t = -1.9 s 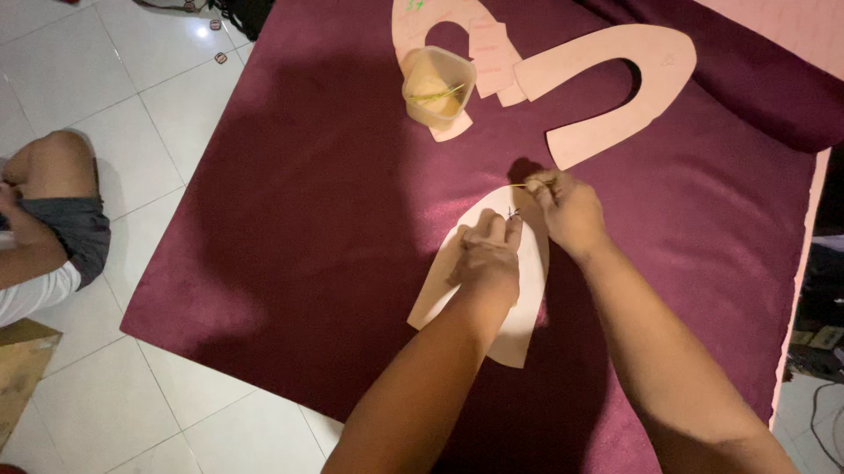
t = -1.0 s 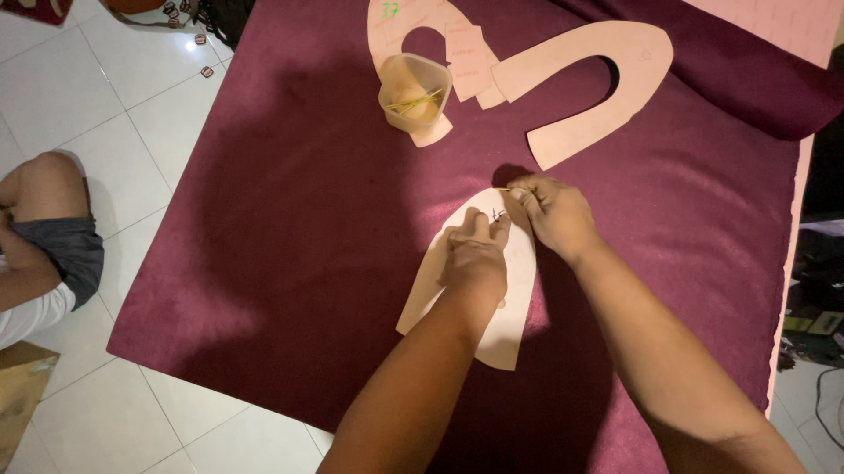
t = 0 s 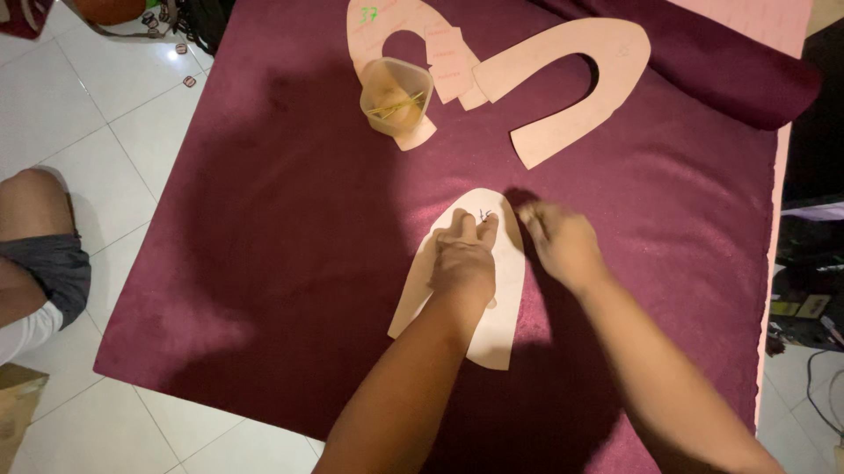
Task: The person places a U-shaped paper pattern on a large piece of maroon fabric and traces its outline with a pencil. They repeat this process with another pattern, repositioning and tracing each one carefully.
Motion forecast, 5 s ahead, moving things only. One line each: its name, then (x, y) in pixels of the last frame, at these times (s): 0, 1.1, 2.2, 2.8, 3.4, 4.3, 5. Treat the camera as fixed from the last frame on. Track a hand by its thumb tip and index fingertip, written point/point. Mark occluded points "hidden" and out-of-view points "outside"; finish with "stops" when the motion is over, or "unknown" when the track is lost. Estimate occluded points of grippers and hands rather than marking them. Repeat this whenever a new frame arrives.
thin yellow pencil: (526, 211) (533, 228) (527, 318) (526, 323) (520, 357) (528, 331) (508, 361)
left hand: (472, 311)/(495, 214) (482, 308)/(493, 225) (486, 324)/(496, 242) (486, 321)/(496, 248) (489, 334)/(499, 242) (485, 330)/(498, 255) (481, 336)/(504, 267)
right hand: (528, 217)/(528, 212) (539, 233)/(535, 234) (528, 323)/(529, 322) (526, 328)/(526, 328) (524, 369)/(526, 360) (528, 338)/(529, 331) (508, 366)/(507, 359)

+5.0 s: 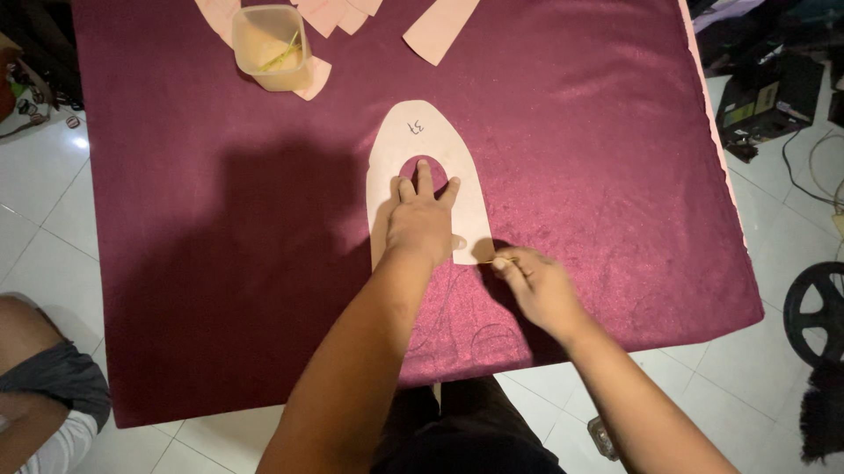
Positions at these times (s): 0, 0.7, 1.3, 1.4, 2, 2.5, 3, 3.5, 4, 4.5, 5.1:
thin yellow pencil: (497, 259) (495, 258) (480, 255) (471, 260) (495, 259) (505, 257) (472, 264) (511, 253) (471, 256) (475, 262) (465, 234)
left hand: (462, 247)/(456, 176) (464, 246)/(453, 176) (457, 248)/(451, 181) (457, 248)/(452, 179) (463, 257)/(452, 176) (464, 258)/(453, 178) (457, 254)/(450, 179) (461, 256)/(450, 180) (441, 236)/(452, 183) (418, 227)/(444, 183) (371, 242)/(395, 195)
right hand: (498, 263)/(496, 259) (496, 260)/(494, 258) (475, 264)/(480, 259) (471, 267)/(473, 261) (492, 263)/(496, 258) (511, 257)/(513, 253) (478, 267)/(479, 260) (503, 258)/(511, 254) (470, 259)/(474, 252) (479, 269)/(482, 262) (467, 236)/(466, 234)

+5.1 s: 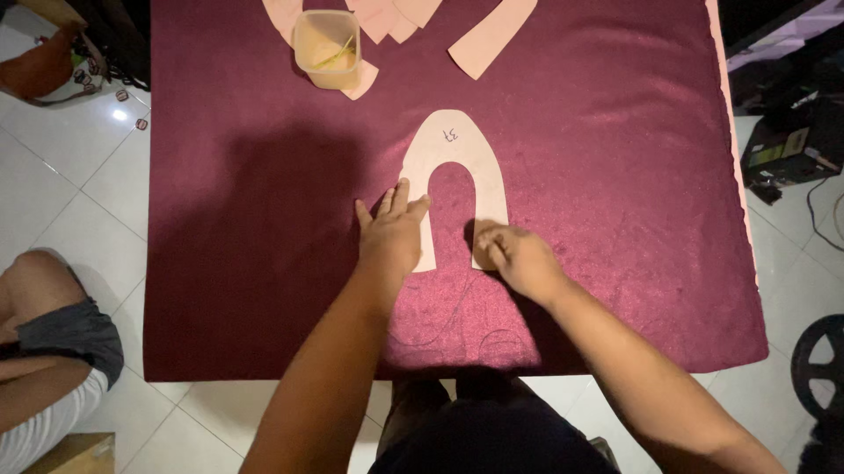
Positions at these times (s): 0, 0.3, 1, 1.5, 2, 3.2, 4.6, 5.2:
thin yellow pencil: (484, 241) (481, 259) (486, 222) (487, 179) (483, 176) (442, 167) (439, 230) (442, 221)
left hand: (394, 238)/(422, 197) (405, 246)/(411, 188) (393, 241)/(411, 187) (398, 245)/(411, 191) (394, 249)/(412, 189) (403, 253)/(415, 195) stops
right hand: (486, 243)/(485, 241) (483, 261)/(481, 259) (490, 227)/(488, 227) (487, 185)/(490, 188) (483, 176)/(495, 190) (440, 167)/(439, 164) (442, 236)/(441, 233) (445, 226)/(447, 231)

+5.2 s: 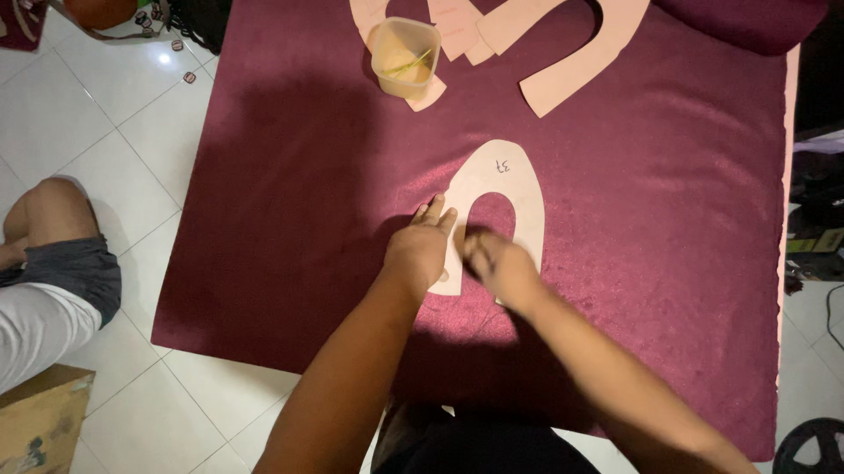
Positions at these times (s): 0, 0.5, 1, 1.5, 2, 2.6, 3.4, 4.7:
thin yellow pencil: (472, 245) (476, 270) (475, 280) (476, 286) (452, 290) (451, 288) (436, 287) (437, 285)
left hand: (430, 273)/(450, 209) (432, 272)/(453, 207) (432, 273)/(453, 206) (437, 273)/(453, 205) (427, 266)/(453, 206) (426, 261)/(453, 207) stops
right hand: (474, 251)/(475, 256) (476, 278)/(474, 275) (474, 287)/(469, 281) (478, 292)/(471, 287) (461, 300)/(453, 292) (453, 294)/(447, 287) (439, 295)/(430, 289) (440, 297)/(431, 287)

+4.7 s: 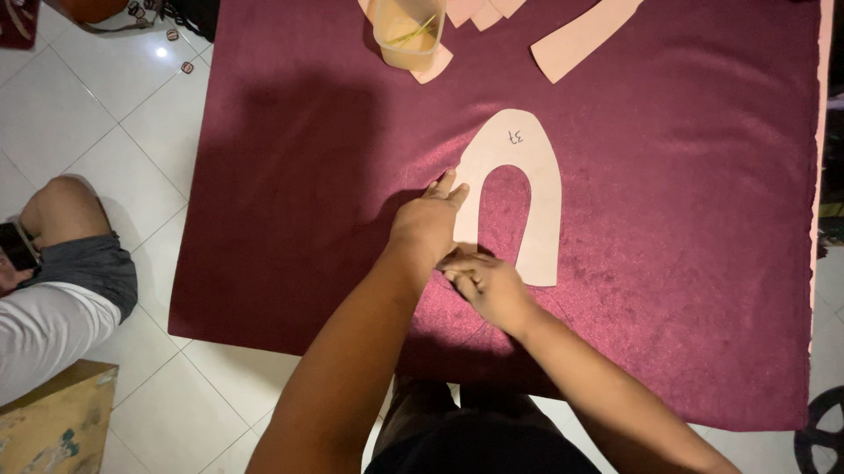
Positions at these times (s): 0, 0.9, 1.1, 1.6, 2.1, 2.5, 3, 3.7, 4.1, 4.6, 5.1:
U-shaped paper pattern with dark 37 marking: (513, 146) (513, 146) (513, 146) (513, 146) (512, 148) (458, 146) (544, 354) (708, 294) (620, 313) (607, 319) (608, 315)
thin yellow pencil: (451, 266) (489, 270) (487, 264) (482, 259) (564, 253) (540, 303) (632, 304) (786, 306) (681, 296) (664, 294) (685, 279)
left hand: (442, 240)/(463, 182) (446, 258)/(462, 185) (444, 258)/(463, 186) (447, 259)/(460, 186) (460, 245)/(435, 214) (392, 252)/(401, 235) (411, 289)/(416, 280) (516, 309)/(518, 270) (530, 301)/(527, 263) (550, 311)/(542, 262) (543, 304)/(538, 259)
right hand: (454, 278)/(444, 268) (493, 276)/(491, 267) (487, 269)/(485, 260) (490, 259)/(486, 260) (552, 263)/(542, 246) (528, 307)/(512, 296) (587, 304)/(559, 305) (750, 287)/(750, 294) (655, 291)/(657, 283) (640, 297)/(656, 286) (645, 274)/(654, 280)

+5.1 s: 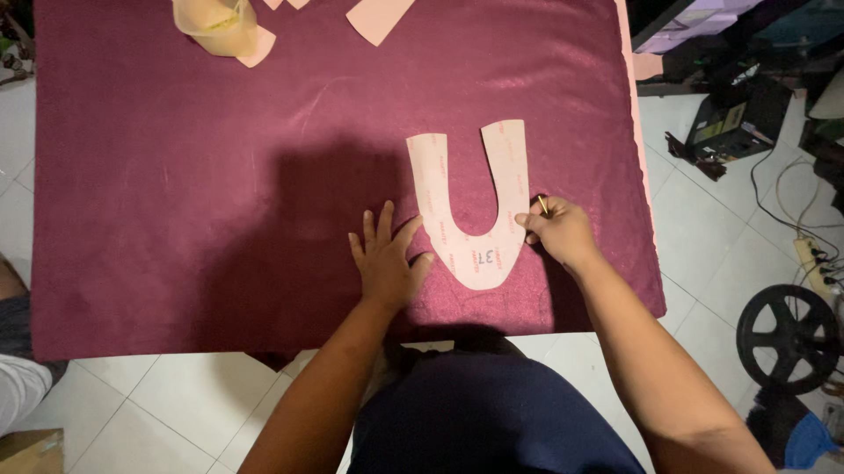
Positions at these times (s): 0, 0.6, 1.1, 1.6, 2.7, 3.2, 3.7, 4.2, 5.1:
thin yellow pencil: (542, 205) (537, 206) (538, 206) (536, 207) (534, 150) (529, 142) (532, 143) (532, 141) (537, 146)
left hand: (432, 260)/(419, 219) (420, 253)/(416, 214) (420, 246)/(424, 215) (438, 259)/(419, 216) (450, 280)/(415, 239) (466, 295)/(425, 245) stops
right hand: (509, 210)/(518, 213) (507, 212)/(519, 219) (509, 211)/(523, 219) (510, 214)/(522, 221) (499, 159)/(521, 116) (492, 157)/(505, 120) (496, 156)/(512, 123) (502, 150)/(510, 124) (509, 159)/(512, 118)

